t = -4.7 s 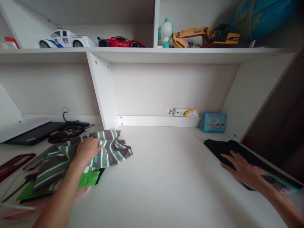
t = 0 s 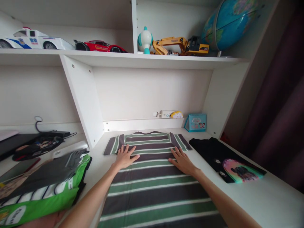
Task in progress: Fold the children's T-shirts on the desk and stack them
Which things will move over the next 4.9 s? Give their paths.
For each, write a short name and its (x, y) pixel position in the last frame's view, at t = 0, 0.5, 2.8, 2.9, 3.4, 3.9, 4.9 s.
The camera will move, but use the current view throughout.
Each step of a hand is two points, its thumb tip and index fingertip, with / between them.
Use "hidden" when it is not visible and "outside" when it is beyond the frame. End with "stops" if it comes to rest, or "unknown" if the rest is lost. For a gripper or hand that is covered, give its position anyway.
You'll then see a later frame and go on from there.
green and gray striped T-shirt: (154, 177) (151, 170) (156, 177) (156, 177) (167, 177) (168, 177) (160, 176)
left hand: (138, 157)/(135, 147) (131, 143)/(129, 139) (113, 138)/(112, 139) (116, 134)/(115, 136) (148, 125)/(147, 124) (148, 145)/(148, 139) (145, 150)/(147, 146)
right hand: (169, 160)/(172, 150) (171, 142)/(172, 138) (125, 217)/(118, 213) (136, 208)/(130, 208) unknown

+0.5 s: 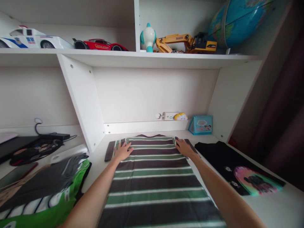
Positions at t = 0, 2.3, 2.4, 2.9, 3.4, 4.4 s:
green and gray striped T-shirt: (154, 177) (161, 188) (161, 188) (172, 186) (174, 187) (165, 184)
left hand: (133, 147)/(131, 143) (114, 142)/(113, 143) (117, 138)/(116, 140) (151, 128)/(149, 127) (152, 149)/(150, 143) (148, 155)/(150, 150)
right hand: (175, 147)/(177, 141) outside outside unknown

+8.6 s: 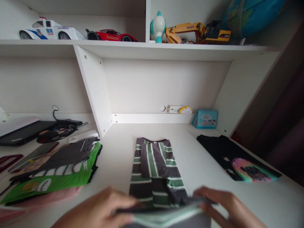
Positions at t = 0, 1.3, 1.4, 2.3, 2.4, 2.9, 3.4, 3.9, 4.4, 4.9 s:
green and gray striped T-shirt: hidden (161, 139) (162, 124) (160, 159) (160, 159) (160, 162) (157, 166) (156, 166) (160, 166) (162, 166)

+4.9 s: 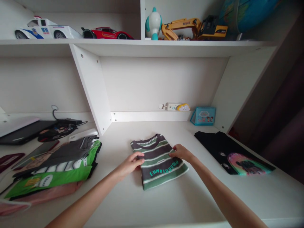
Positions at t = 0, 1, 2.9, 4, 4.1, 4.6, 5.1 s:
green and gray striped T-shirt: (158, 161) (162, 161) (228, 150) (226, 152) stops
dark gray printed T-shirt: (58, 156) (58, 156) (58, 156) (58, 156) (58, 156) (62, 151) (129, 149)
left hand: (145, 160)/(145, 157) (149, 168)/(143, 148) (136, 165)/(141, 154) (53, 148)/(55, 144) (53, 155)/(54, 151) (75, 144)/(74, 151) (150, 171)/(144, 179)
right hand: (171, 156)/(173, 154) (170, 152)/(169, 153) (202, 146)/(205, 140) (175, 154)/(174, 146) (175, 155)/(174, 146) (175, 155)/(174, 146) (175, 150)/(174, 144)

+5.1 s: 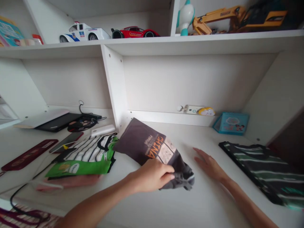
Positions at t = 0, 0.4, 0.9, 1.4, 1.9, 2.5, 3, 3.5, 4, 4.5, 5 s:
dark gray printed T-shirt: (152, 151) (169, 168) (172, 158) (179, 145) (188, 120) (190, 157) (176, 177) (175, 170) stops
left hand: (174, 178)/(167, 186) (163, 179)/(164, 181) (167, 158)/(168, 155) (141, 125)/(144, 124) (133, 88)/(134, 87) (128, 80)/(129, 80) (165, 152)/(161, 141) (165, 153)/(164, 143) unknown
right hand: (196, 158)/(194, 150) (205, 222)/(183, 178) (204, 161)/(196, 161) (232, 141)/(228, 140) (292, 108)/(287, 101) (273, 94)/(269, 89) (190, 162)/(188, 151) (189, 162)/(190, 151) unknown

